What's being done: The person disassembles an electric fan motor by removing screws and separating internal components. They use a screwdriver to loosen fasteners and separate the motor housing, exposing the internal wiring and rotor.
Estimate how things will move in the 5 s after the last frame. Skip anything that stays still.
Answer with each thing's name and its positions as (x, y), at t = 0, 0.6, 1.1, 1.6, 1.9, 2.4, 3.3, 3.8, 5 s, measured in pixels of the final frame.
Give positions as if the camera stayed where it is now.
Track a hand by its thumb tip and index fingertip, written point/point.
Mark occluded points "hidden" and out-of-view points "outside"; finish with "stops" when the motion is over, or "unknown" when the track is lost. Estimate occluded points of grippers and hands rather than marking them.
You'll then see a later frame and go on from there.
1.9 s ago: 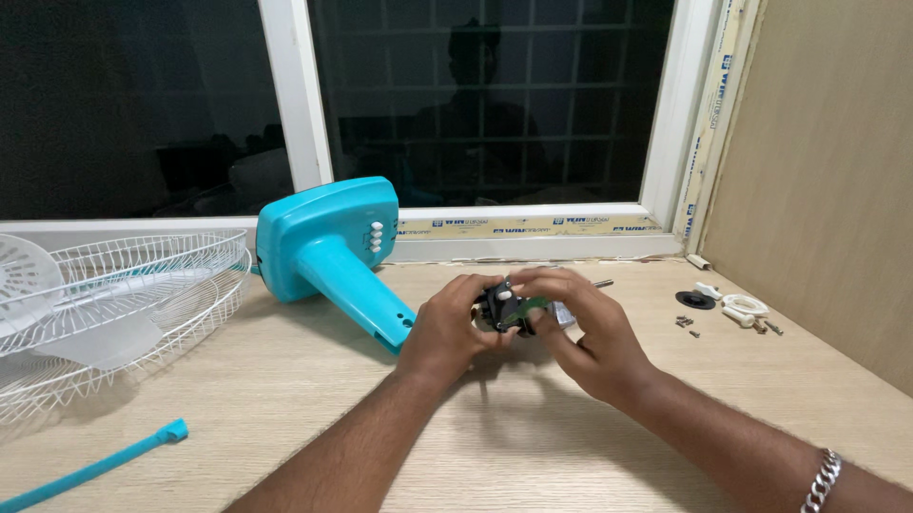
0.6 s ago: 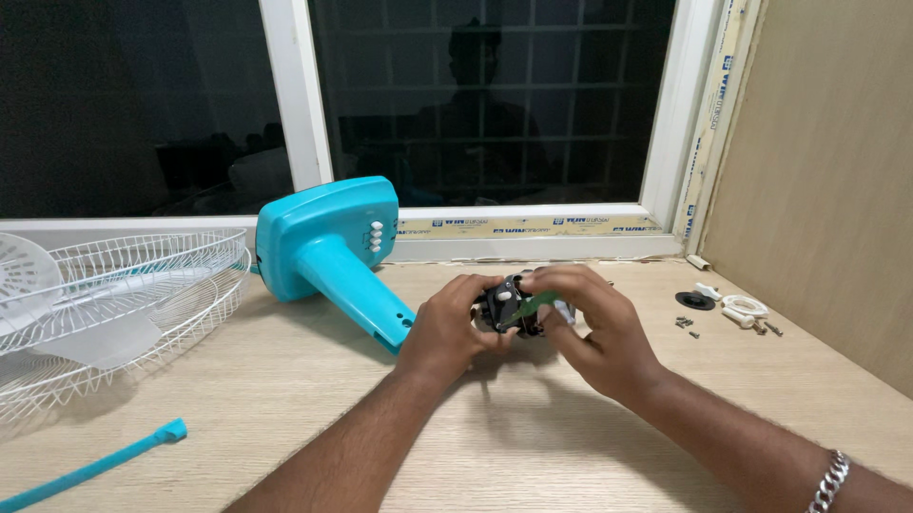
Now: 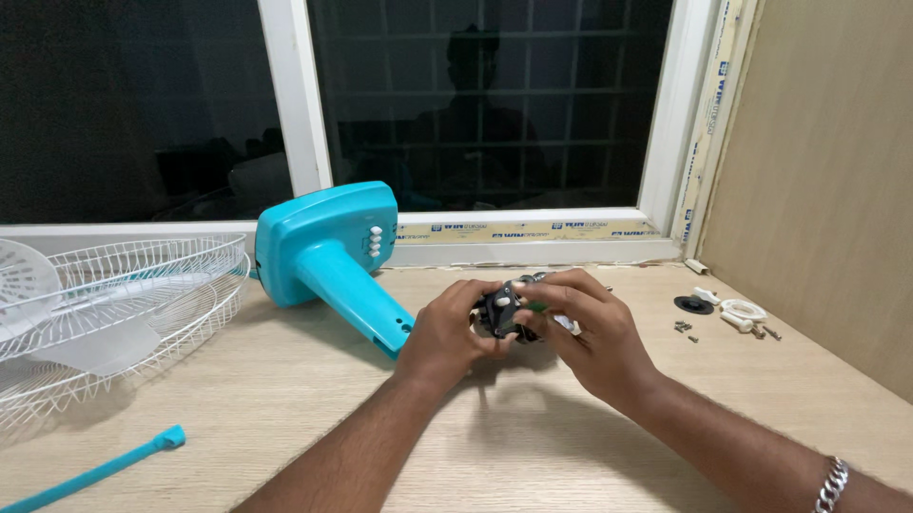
green screwdriver: (535, 306) (535, 307) (535, 308) (538, 312) (529, 308) (532, 313) (547, 330) (545, 332) (553, 329)
left hand: (514, 343)/(500, 287) (511, 344)/(497, 289) (514, 347)/(498, 292) (516, 352)/(498, 289) (504, 356)/(497, 294) (513, 361)/(506, 288) (500, 342)/(508, 289) (510, 334)/(506, 297) (501, 325)/(499, 294)
right hand: (527, 323)/(516, 290) (537, 318)/(520, 276) (540, 318)/(525, 269) (540, 322)/(518, 290) (537, 325)/(519, 280) (530, 331)/(520, 293) (517, 351)/(524, 342) (521, 358)/(530, 348) (528, 356)/(519, 330)

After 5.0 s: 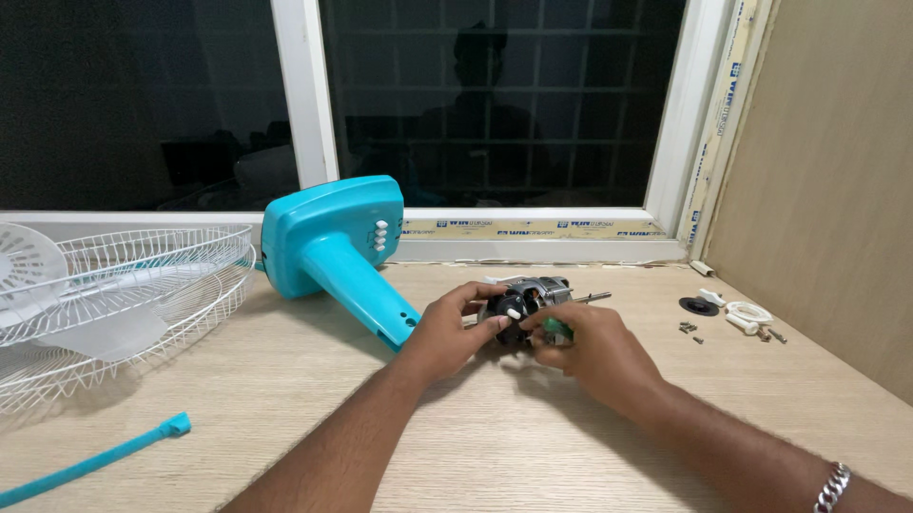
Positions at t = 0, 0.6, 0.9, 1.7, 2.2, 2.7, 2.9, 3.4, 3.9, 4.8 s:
green screwdriver: (558, 328) (720, 289) (746, 309) (719, 258) (599, 271) (592, 293) (591, 295) (588, 305) (576, 310) (574, 282)
left hand: (506, 322)/(505, 292) (509, 326)/(504, 295) (509, 325)/(504, 295) (540, 358)/(519, 278) (520, 352)/(514, 293) (515, 361)/(510, 292) (519, 362)/(515, 295) (513, 357)/(511, 294) (525, 348)/(511, 287) (522, 362)/(512, 299)
right hand: (532, 354)/(524, 328) (707, 312)/(712, 309) (724, 330)/(734, 336) (749, 232)/(711, 256) (586, 283)/(579, 271) (570, 300)/(584, 296) (567, 302)/(583, 298) (560, 309)/(586, 307) (555, 315)/(583, 313) (563, 297)/(563, 255)

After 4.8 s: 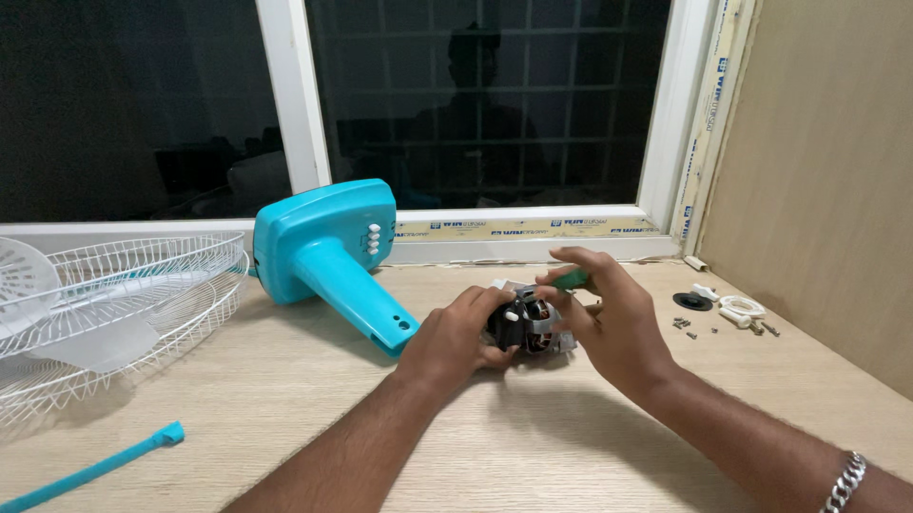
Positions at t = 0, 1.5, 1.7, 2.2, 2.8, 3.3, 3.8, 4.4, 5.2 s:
green screwdriver: (566, 281) (582, 272) (578, 275) (569, 280) (573, 276) (569, 280) (548, 292) (541, 290) (547, 284)
right hand: (556, 295)/(554, 254) (573, 280)/(568, 248) (563, 288)/(557, 257) (555, 294)/(552, 267) (561, 285)/(558, 263) (556, 291)/(556, 267) (545, 311)/(539, 276) (545, 302)/(528, 263) (553, 295)/(534, 255)

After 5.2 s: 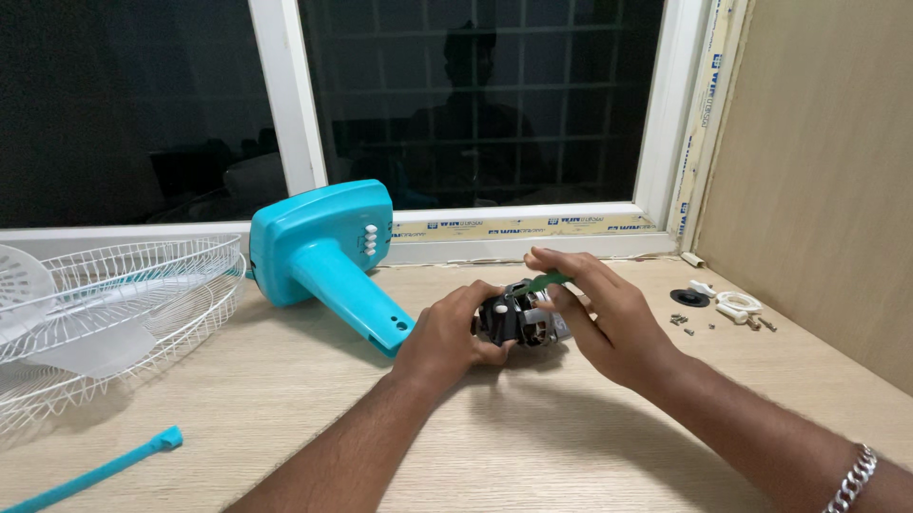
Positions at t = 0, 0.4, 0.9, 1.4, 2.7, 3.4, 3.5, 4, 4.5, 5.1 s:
right hand: (551, 293)/(531, 253) (552, 294)/(532, 252) (549, 291)/(541, 251) (547, 295)/(537, 259) (540, 298)/(525, 265) (561, 300)/(542, 262) (547, 307)/(540, 266) (544, 305)/(533, 259) (538, 310)/(523, 264) (543, 299)/(528, 260)

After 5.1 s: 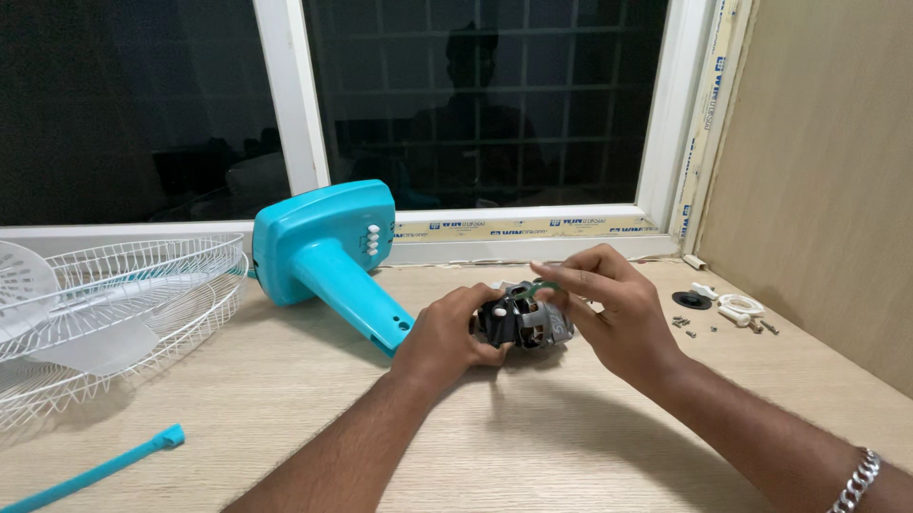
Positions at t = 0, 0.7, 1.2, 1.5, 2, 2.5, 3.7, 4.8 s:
green screwdriver: (538, 288) (553, 279) (567, 299) (566, 302) (565, 297) (563, 301) (551, 310) (743, 282)
black plastic gearbox cover: (499, 322) (499, 324) (523, 332) (525, 333) (525, 333) (525, 332) (523, 335) (512, 320)
left hand: (509, 353)/(500, 296) (509, 356)/(498, 301) (525, 368)/(523, 303) (533, 374)/(522, 304) (533, 373)/(526, 304) (533, 375)/(525, 302) (532, 374)/(524, 306) (519, 353)/(510, 292)
right hand: (545, 300)/(530, 262) (563, 289)/(546, 258) (542, 310)/(551, 319) (542, 317)/(554, 323) (543, 317)/(556, 325) (538, 322)/(555, 315) (544, 326)/(549, 309) (728, 310)/(730, 305)

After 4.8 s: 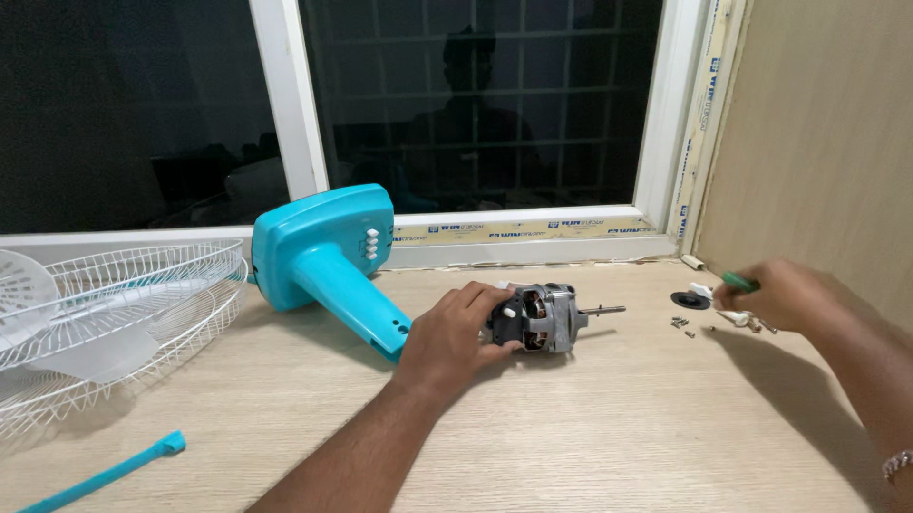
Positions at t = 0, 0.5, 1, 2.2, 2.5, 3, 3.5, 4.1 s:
green screwdriver: (738, 282) (736, 303) (648, 270) (665, 252) (765, 299) (781, 313) (762, 319) (737, 300)
black plastic gearbox cover: (508, 322) (506, 326) (507, 329) (625, 283) (743, 337) (749, 350) (740, 346) (727, 338)
left hand: (515, 355)/(506, 294) (509, 353)/(508, 295) (512, 356)/(512, 303) (526, 356)/(509, 317) stops
right hand: (723, 310)/(725, 305) (728, 328)/(723, 322) (617, 290)/(618, 288) (642, 270)/(629, 273) (746, 315)/(763, 326) (765, 345)/(781, 361) (746, 353)/(746, 334) (711, 328)/(716, 316)

